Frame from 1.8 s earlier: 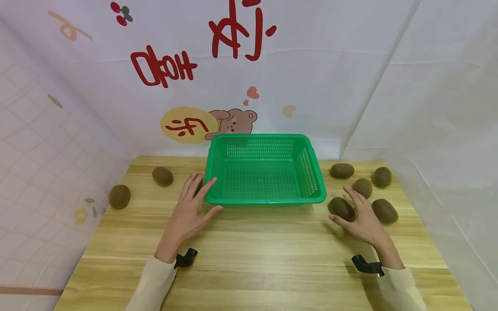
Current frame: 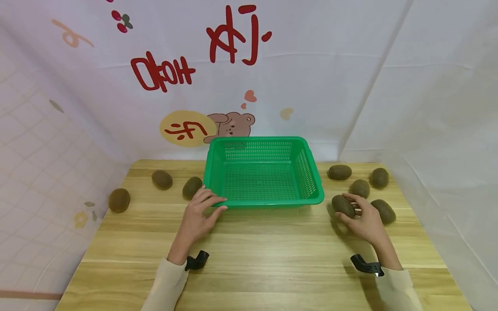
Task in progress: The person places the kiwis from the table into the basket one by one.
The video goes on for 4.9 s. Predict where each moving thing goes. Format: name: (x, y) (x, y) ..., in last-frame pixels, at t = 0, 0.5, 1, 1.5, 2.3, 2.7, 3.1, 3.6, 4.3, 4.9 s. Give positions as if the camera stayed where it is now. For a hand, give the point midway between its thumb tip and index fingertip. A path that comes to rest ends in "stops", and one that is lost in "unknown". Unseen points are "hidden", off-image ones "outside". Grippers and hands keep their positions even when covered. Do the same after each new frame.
brown kiwi: (343, 206) (345, 200) (343, 194) (337, 185) (317, 178) (312, 179) (248, 167) stops
right hand: (342, 205) (344, 199) (341, 192) (335, 184) (316, 176) (310, 175) (309, 176) (318, 177) (343, 177) (363, 184)

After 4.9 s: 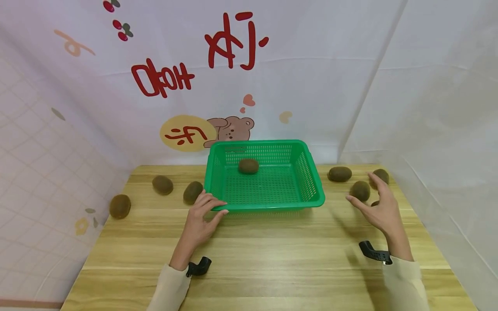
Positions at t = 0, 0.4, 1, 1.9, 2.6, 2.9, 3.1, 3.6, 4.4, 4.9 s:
brown kiwi: (376, 205) (376, 205) (376, 205) (382, 211) (369, 202) (361, 197) (357, 195) (346, 189) (329, 181) (315, 178)
right hand: (363, 185) (375, 191) (381, 203) (384, 207) (371, 198) (363, 195) (358, 192) (345, 187) (328, 180) (315, 177)

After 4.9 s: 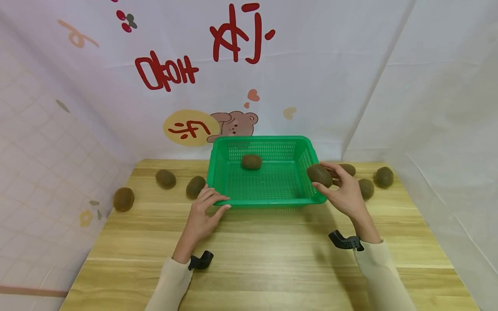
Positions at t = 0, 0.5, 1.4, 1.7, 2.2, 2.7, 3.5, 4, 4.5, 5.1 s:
brown kiwi: (320, 175) (312, 175) (243, 196) stops
right hand: (319, 174) (313, 173) (325, 172) (334, 171) (346, 171) (358, 174) (366, 183) (368, 186) (367, 186) (361, 181)

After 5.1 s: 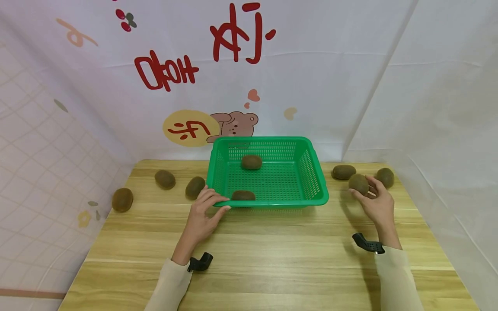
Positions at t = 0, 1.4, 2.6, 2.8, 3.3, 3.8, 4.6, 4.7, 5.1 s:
brown kiwi: (359, 185) (328, 175) (255, 175) stops
right hand: (361, 182) (329, 174) (319, 176) (321, 174) (330, 170) (339, 166) (346, 164) stops

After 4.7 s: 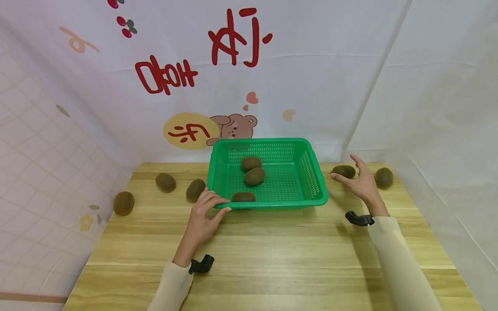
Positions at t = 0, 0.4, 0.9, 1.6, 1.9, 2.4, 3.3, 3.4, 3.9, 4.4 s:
brown kiwi: (343, 172) (343, 172) (343, 172) (343, 172) (342, 172) (341, 171) (338, 166) (336, 165) (330, 163) (320, 162)
right hand: (345, 164) (346, 165) (344, 167) (342, 168) (343, 168) (342, 167) (337, 163) (336, 162) (329, 161) (318, 161)

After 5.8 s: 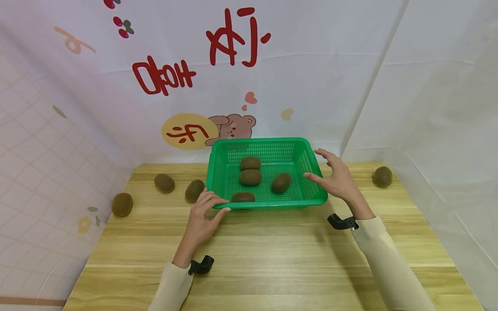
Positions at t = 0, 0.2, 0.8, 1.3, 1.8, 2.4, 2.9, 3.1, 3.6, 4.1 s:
right hand: (312, 163) (317, 163) (332, 162) (343, 163) (357, 164) (375, 165) (382, 167) (385, 168) stops

